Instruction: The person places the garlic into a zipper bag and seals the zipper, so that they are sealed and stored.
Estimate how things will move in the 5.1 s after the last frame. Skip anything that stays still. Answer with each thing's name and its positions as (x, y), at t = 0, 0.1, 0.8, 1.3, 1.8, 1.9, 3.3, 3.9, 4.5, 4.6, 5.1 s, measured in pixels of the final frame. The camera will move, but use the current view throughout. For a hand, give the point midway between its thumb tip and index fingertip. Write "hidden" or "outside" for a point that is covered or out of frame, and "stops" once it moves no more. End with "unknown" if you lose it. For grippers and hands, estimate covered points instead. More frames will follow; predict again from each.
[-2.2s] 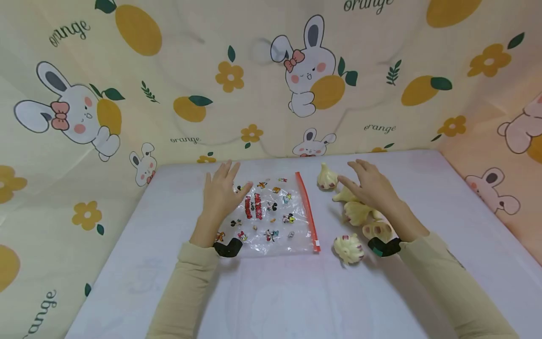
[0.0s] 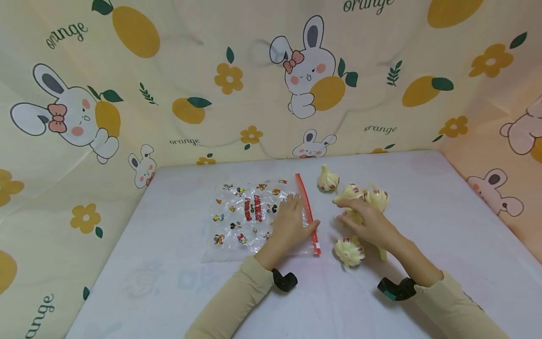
clear cartoon-printed zipper bag with red zip: (263, 218) (263, 218) (260, 219) (253, 217) (246, 214) (246, 213) (244, 207) stops
garlic bulb: (349, 251) (349, 251) (349, 251) (349, 251) (349, 251) (349, 251) (349, 251) (349, 250) (339, 245) (338, 243) (329, 231)
left hand: (315, 209) (316, 208) (311, 208) (306, 217) (299, 213) (298, 210) (275, 195) (276, 195) (275, 194) stops
right hand: (342, 212) (342, 213) (340, 219) (341, 223) (341, 224) (341, 224) (349, 245) (352, 251) (345, 245) (344, 243) (335, 230)

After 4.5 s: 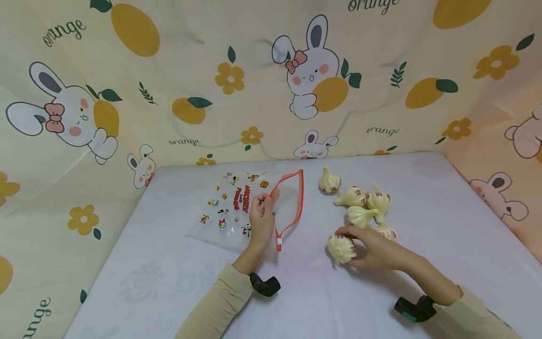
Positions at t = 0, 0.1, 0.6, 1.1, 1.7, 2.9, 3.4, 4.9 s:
garlic bulb: (341, 249) (340, 246) (331, 234) (320, 223) (308, 216) (297, 202) (297, 202) (276, 205)
right hand: (347, 249) (346, 247) (337, 233) (326, 223) (316, 214) (304, 201) stops

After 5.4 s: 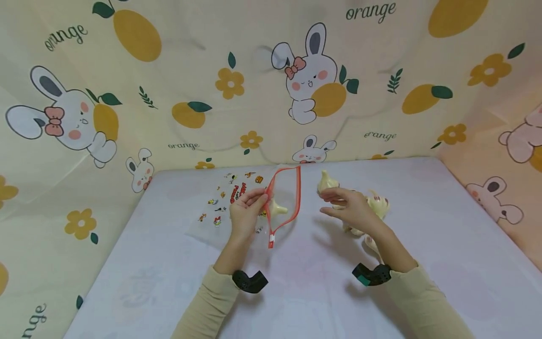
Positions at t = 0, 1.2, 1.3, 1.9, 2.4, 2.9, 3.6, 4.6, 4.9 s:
right hand: (326, 202) (372, 214) (374, 215) (385, 222) (390, 231) (391, 236) (387, 239) (384, 237) (379, 234)

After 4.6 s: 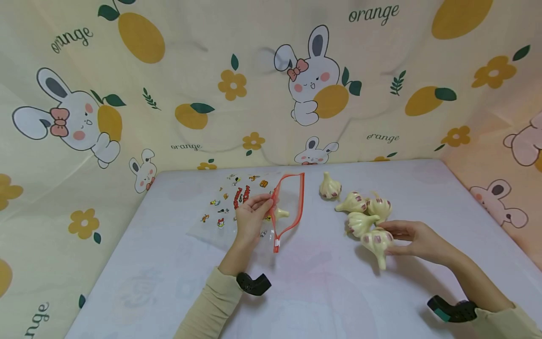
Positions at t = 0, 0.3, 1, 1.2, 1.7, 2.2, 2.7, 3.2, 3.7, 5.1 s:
garlic bulb: (378, 243) (372, 239) (352, 225) (346, 223) (333, 216) (318, 211) (308, 205) (302, 201) (298, 203) (282, 210)
right hand: (386, 239) (381, 236) (360, 223) (354, 220) (341, 215) (327, 208) (316, 203) (309, 199) stops

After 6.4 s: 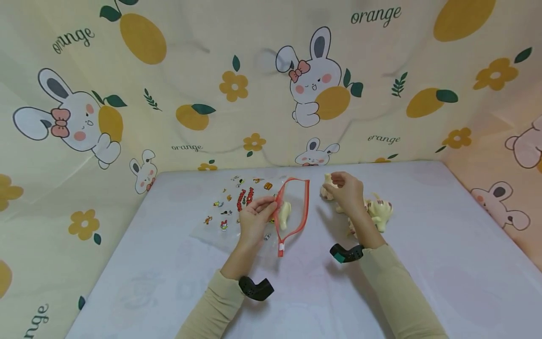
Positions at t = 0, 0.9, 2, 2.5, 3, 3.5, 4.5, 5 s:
garlic bulb: (329, 190) (329, 190) (327, 189) (326, 189) (326, 189) (325, 191) (320, 195) (312, 201)
right hand: (333, 180) (334, 176) (334, 180) (334, 181) (334, 180) (334, 181) (330, 187) (324, 192)

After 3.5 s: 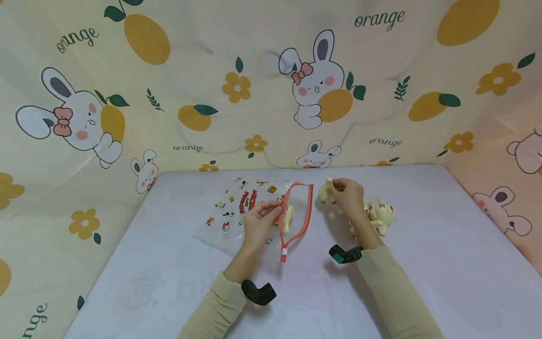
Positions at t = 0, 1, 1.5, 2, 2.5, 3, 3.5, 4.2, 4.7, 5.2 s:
garlic bulb: (327, 193) (322, 198) (314, 203) (306, 208) (300, 209) (294, 214) (292, 219) (285, 217) stops
right hand: (335, 183) (332, 189) (326, 194) (318, 198) (314, 203) (309, 208) (308, 215) (306, 221) (312, 218) (330, 213)

